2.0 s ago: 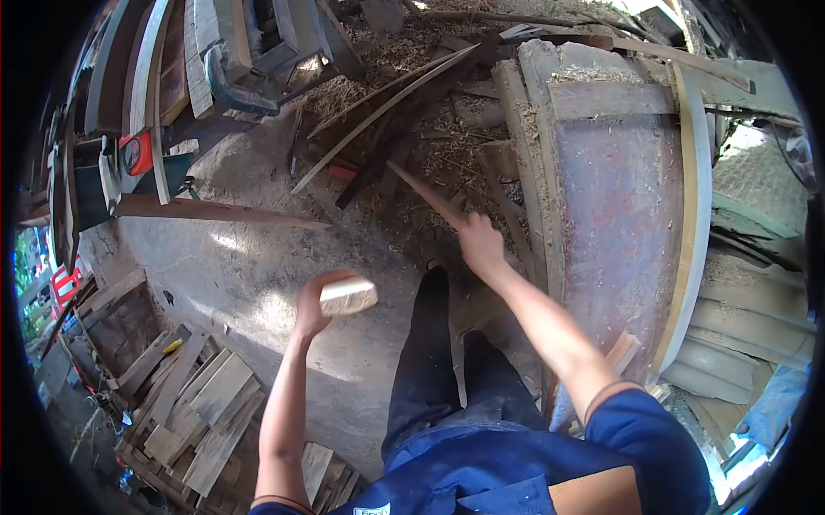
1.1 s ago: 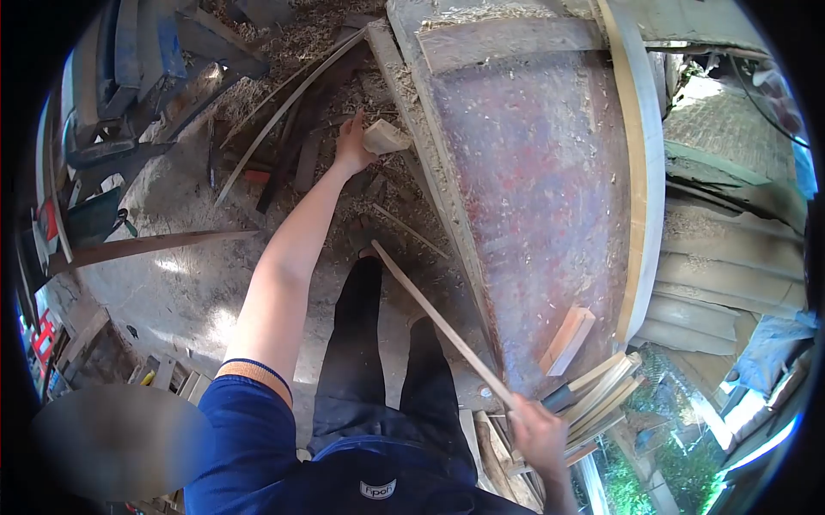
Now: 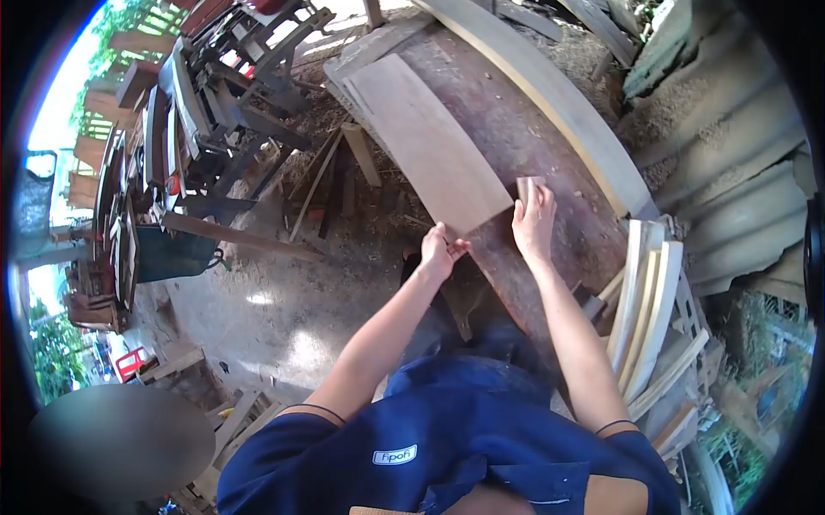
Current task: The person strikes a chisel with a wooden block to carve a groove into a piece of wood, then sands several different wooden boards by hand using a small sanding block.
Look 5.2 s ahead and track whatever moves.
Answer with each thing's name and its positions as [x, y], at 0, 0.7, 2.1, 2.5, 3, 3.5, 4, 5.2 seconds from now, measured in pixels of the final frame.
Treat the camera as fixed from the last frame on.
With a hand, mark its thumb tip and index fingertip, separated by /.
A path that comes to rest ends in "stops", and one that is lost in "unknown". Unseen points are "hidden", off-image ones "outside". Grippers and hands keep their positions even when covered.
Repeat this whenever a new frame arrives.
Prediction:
small reddish sanding block: [530, 197] [451, 194] [463, 200] [410, 104] [393, 64] [447, 178] [360, 62] [360, 74]
left hand: [439, 223]/[449, 225] [458, 217]/[437, 204] [469, 209]/[440, 197] [418, 112]/[396, 108] [397, 64]/[378, 64] [455, 194]/[427, 180] [361, 62]/[346, 63] [358, 76]/[344, 78]
right hand: [514, 208]/[534, 184] [468, 221]/[469, 186] [472, 217]/[465, 186] [425, 122]/[412, 95] [413, 76]/[391, 56] [458, 201]/[445, 170] [378, 73]/[356, 52] [376, 88]/[355, 70]

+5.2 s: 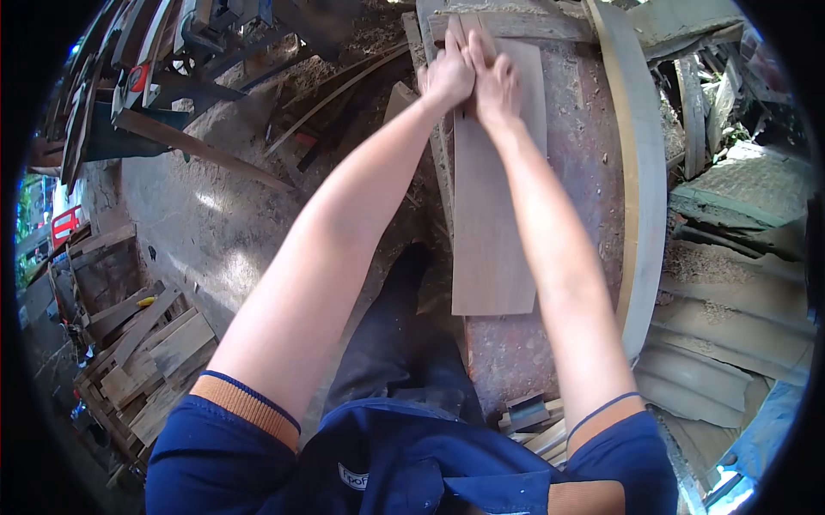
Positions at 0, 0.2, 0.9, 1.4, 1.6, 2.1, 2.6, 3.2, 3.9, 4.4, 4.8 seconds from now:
wide flat board with a groove: [496, 178] [496, 178] [534, 191] [494, 216] [490, 189] [488, 182] [487, 174] stops
small reddish sanding block: [473, 49] [489, 133] [580, 301] [580, 301] [580, 301] [583, 293] [485, 271] [451, 45] [502, 262] [503, 55] [531, 212]
left hand: [471, 53]/[445, 36] [482, 145]/[459, 112] [518, 328]/[513, 327] [483, 297]/[469, 275] [475, 271]/[461, 247] [461, 265]/[447, 240] [479, 281]/[457, 248] [446, 45]/[422, 31] [502, 272]/[480, 233] [508, 31]/[480, 11] [526, 220]/[505, 183]
right hand: [481, 81]/[472, 40] [489, 169]/[493, 126] [512, 347]/[539, 325] [531, 346]/[532, 320] [515, 316]/[499, 309] [562, 304]/[600, 299] [480, 299]/[495, 270] [454, 69]/[454, 31] [497, 289]/[510, 256] [507, 59]/[506, 25] [531, 242]/[535, 207]

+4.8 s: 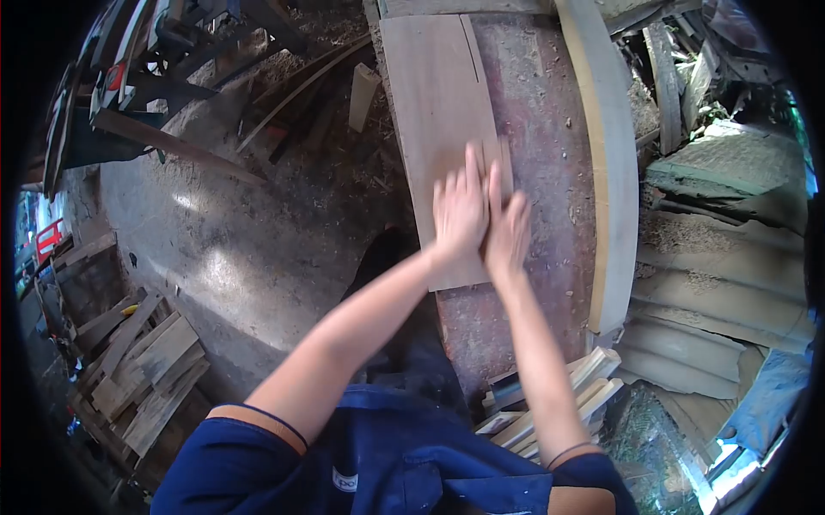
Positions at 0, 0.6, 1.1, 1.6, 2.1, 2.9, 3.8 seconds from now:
wide flat board with a groove: [445, 148] [445, 148] [445, 148] [445, 148] [445, 148] [445, 148] [456, 172]
small reddish sanding block: [491, 174] [425, 46] [432, 167] [415, 142] [419, 92] [444, 23] [543, 291]
left hand: [487, 182]/[463, 147] [421, 45]/[397, 27] [427, 174]/[403, 143] [408, 150]/[383, 124] [415, 94]/[391, 74] [439, 13]/[419, 2] [451, 280]/[418, 260]
right hand: [495, 205]/[495, 167] [433, 70]/[424, 29] [438, 197]/[431, 154] [421, 170]/[409, 129] [424, 122]/[414, 80] [448, 38]/[440, 6] [519, 313]/[553, 298]

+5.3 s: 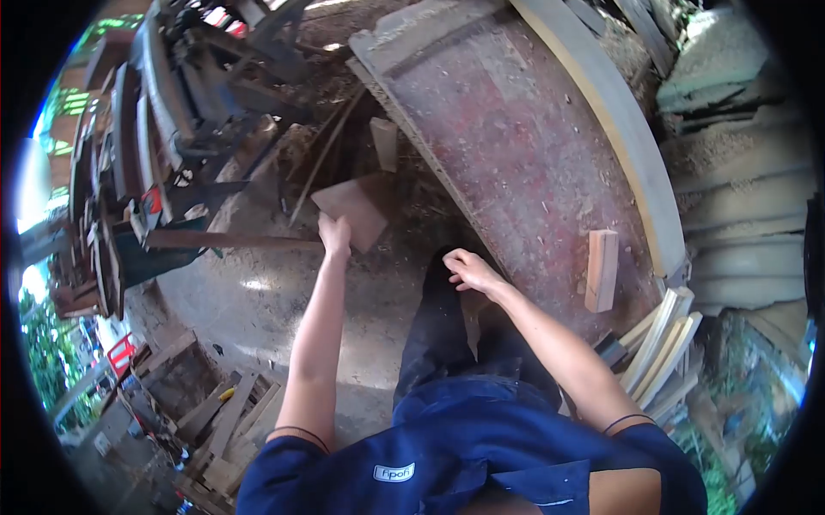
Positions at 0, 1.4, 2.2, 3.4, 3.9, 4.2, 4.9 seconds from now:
wide flat board with a groove: [358, 209] [386, 155] stops
small reddish sanding block: [601, 270] [601, 270] [601, 270] [601, 270] [601, 262] [581, 267] [467, 143]
narrow whitish curved slat: [668, 358] [668, 358] [680, 357] [460, 152] [470, 167] stops
left hand: [343, 215]/[334, 204] [379, 134]/[374, 126] [478, 331]/[479, 307] [487, 205]/[461, 174] [503, 268]/[491, 241] [548, 299]/[533, 273] [475, 157]/[445, 141]
right hand: [446, 260]/[445, 264] [515, 324]/[518, 314] [660, 385]/[675, 376] [530, 257]/[542, 222] [593, 292]/[630, 278] [579, 300]/[608, 268] [491, 167]/[473, 132]

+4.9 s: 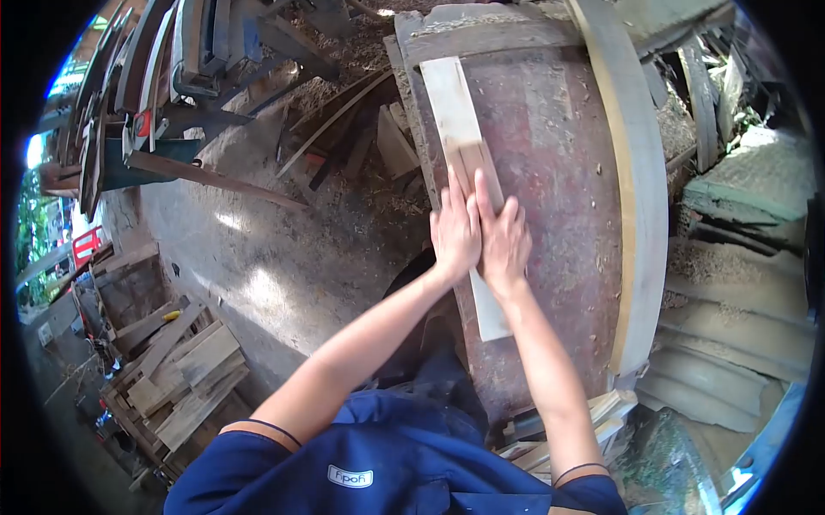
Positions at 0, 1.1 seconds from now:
small reddish sanding block: [473, 178] [464, 225]
left hand: [474, 199]/[449, 169] [460, 247]/[435, 217]
right hand: [486, 215]/[482, 174] [476, 257]/[461, 225]

